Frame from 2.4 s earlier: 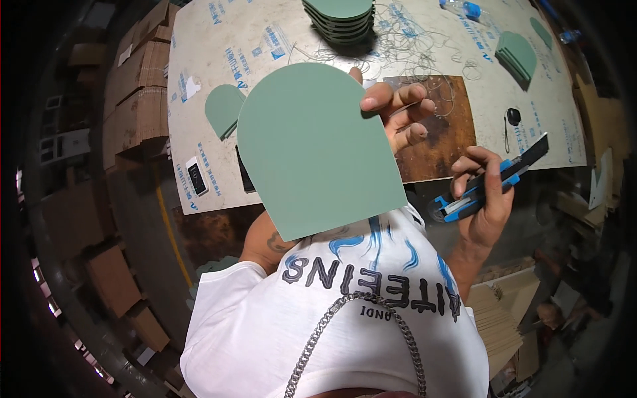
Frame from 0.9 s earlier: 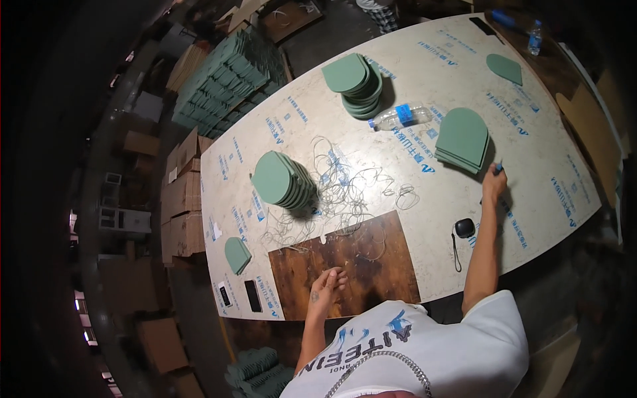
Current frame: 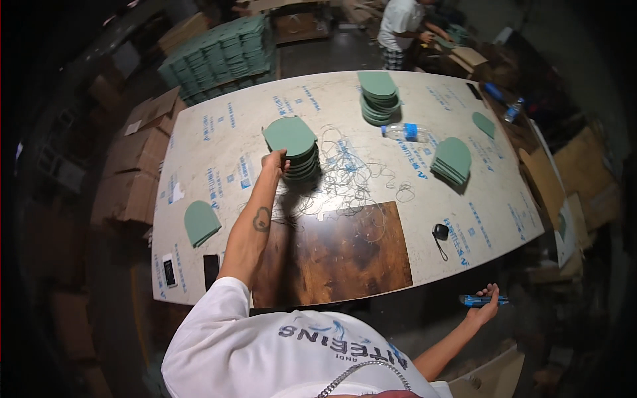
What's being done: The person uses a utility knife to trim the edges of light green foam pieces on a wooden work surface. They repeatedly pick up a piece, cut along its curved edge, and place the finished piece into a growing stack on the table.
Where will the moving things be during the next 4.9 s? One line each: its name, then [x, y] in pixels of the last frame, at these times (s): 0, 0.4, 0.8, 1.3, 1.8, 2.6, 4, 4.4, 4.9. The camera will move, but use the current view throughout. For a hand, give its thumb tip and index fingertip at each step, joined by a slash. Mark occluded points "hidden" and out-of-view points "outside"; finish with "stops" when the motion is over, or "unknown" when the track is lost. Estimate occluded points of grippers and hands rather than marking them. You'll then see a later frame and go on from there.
blue and black utility knife: [484, 299] [476, 367] [452, 387] [437, 388] [406, 362] [320, 335] [314, 329] [313, 334] [337, 318]
light green arch-shaped foam piece: [289, 136] [286, 136] [282, 141] [276, 129] [303, 271] [304, 290] [310, 292] [307, 293] [308, 307]
left hand: [282, 148]/[282, 153] [278, 142]/[274, 144] [283, 148]/[282, 150] [279, 134]/[278, 136] [299, 236]/[303, 239] [318, 288]/[319, 270] [315, 285]/[317, 269] [317, 282]/[319, 265] [316, 290]/[308, 284]
right hand: [497, 287]/[494, 281] [492, 361]/[493, 351] [471, 385]/[473, 377] [454, 393]/[457, 385] [421, 358]/[418, 353] [318, 329]/[322, 331] [310, 330]/[315, 333] [312, 328]/[315, 329] [332, 311]/[340, 306]

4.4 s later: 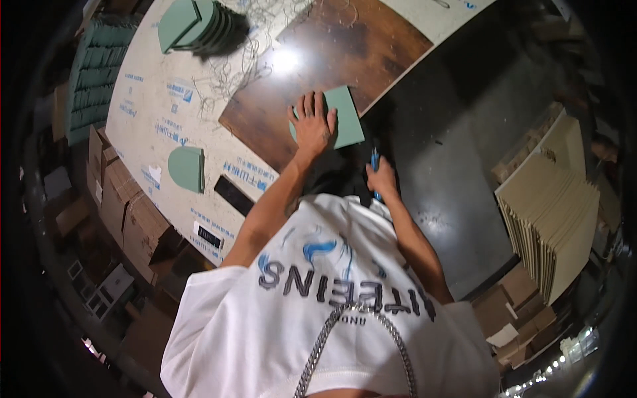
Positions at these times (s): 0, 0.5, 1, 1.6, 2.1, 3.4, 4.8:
blue and black utility knife: [375, 167] [385, 128] [394, 123] [379, 151] [378, 163] [354, 153] [405, 104]
light green arch-shaped foam piece: [329, 119] [344, 131] [327, 85] [331, 111] [331, 113] [335, 103] [349, 70]
left hand: [334, 106]/[321, 88] [339, 114]/[328, 116] [314, 112]/[319, 88] [339, 99]/[322, 82] [339, 99]/[323, 83] [323, 102]/[295, 90] [338, 49]/[319, 34]
right hand: [370, 161]/[375, 160] [373, 123]/[379, 113] [391, 109]/[389, 113] [371, 147]/[379, 141] [370, 160]/[378, 162] [342, 147]/[341, 150] [405, 118]/[409, 98]

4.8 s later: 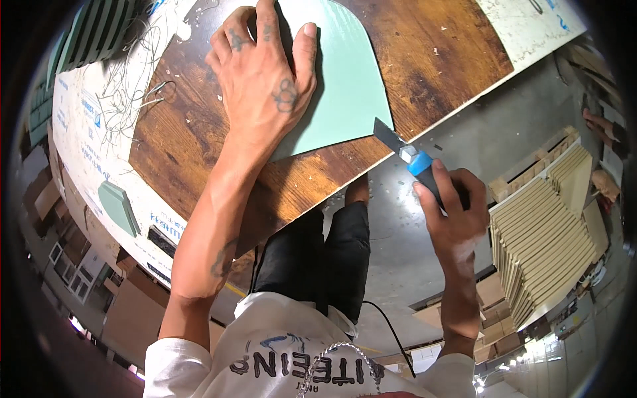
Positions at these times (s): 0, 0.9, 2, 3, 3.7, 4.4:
blue and black utility knife: [422, 167] [418, 98] [408, 64] [436, 59] [386, 8] [419, 62]
light green arch-shaped foam piece: [323, 85] [320, 77] [285, 75] [295, 71] stops
left hand: [305, 35]/[266, 3] [287, 39]/[265, 1] [289, 72]/[246, 39] [291, 54]/[253, 27] [298, 60]/[252, 28] [277, 58]/[221, 50]
right hand: [414, 188]/[434, 163] [422, 120]/[428, 87] [416, 89]/[417, 52] [447, 81]/[443, 43] [405, 24]/outside [434, 84]/[429, 47]

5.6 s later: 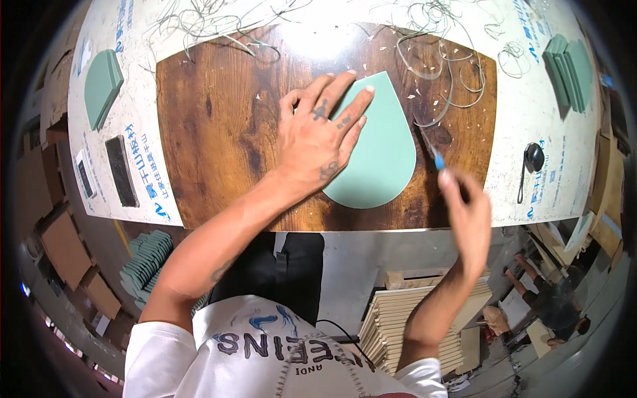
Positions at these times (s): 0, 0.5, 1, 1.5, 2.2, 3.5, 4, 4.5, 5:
blue and black utility knife: [440, 163] [389, 264] [435, 295] [381, 217] [378, 219] [419, 242] [423, 219] [400, 190] [415, 163]
light green arch-shaped foam piece: [363, 142] [358, 220] [373, 237] [332, 135] [340, 135] [327, 132] [329, 132] [345, 162] [350, 161]
left hand: [357, 123]/[368, 89] [353, 227]/[368, 187] [338, 273]/[379, 257] [340, 102]/[322, 60] [324, 97]/[328, 71] [356, 215]/[376, 162] [360, 181]/[377, 144] [349, 128]/[343, 93] [344, 123]/[338, 96]
right hand: [440, 175]/[448, 173] [368, 257]/[373, 254] [432, 306]/[427, 250] [372, 235]/[394, 218] [368, 233]/[389, 219] [412, 248]/[425, 237] [413, 227]/[433, 216] [397, 205]/[415, 187] [412, 180]/[425, 158]

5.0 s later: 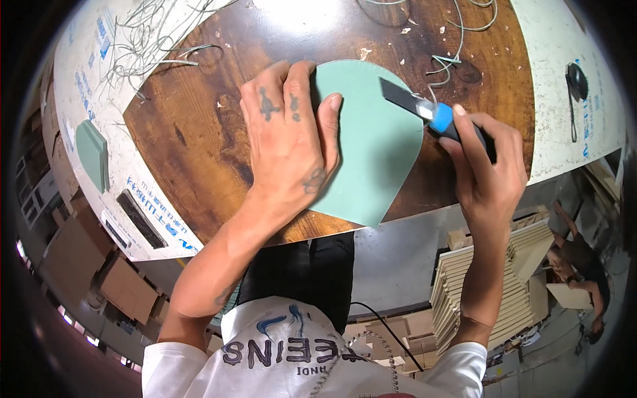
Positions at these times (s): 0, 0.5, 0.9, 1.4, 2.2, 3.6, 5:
blue and black utility knife: [443, 119] [438, 157] [441, 136] [440, 127] [449, 136] [443, 134] [440, 155]
light green arch-shaped foam piece: [356, 141] [355, 144] [357, 145] [359, 145] [357, 143] [338, 142] [344, 114]
left hand: [332, 95]/[311, 66] [334, 94]/[324, 60] [333, 91]/[324, 61] [332, 91]/[323, 61] [336, 94]/[324, 61] [365, 113]/[368, 70] [312, 79]/[286, 54]
right hand: [446, 142]/[454, 110] [440, 171]/[449, 142] [438, 153]/[455, 125] [437, 143]/[453, 117] [447, 150]/[455, 115] [441, 155]/[453, 123] [433, 171]/[451, 140]

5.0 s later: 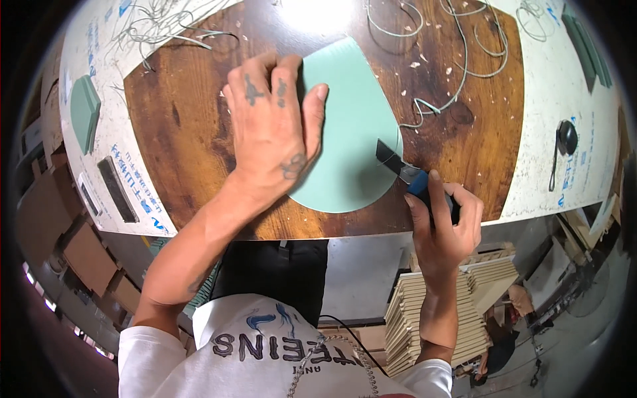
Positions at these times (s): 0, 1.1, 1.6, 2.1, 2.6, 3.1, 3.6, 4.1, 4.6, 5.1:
blue and black utility knife: [419, 183] [415, 224] [371, 227] [385, 254] hidden hidden hidden hidden hidden hidden
light green arch-shaped foam piece: [338, 129] [349, 142] [363, 161] [359, 191] hidden hidden hidden hidden hidden [120, 381]
left hand: [317, 89]/[299, 60] [343, 115]/[345, 70] [277, 201]/[263, 195] [165, 181]/[175, 189] unknown
right hand: [409, 196]/[432, 171] [385, 224]/[407, 229] [370, 204]/[372, 207] [383, 229]/[381, 232] unknown

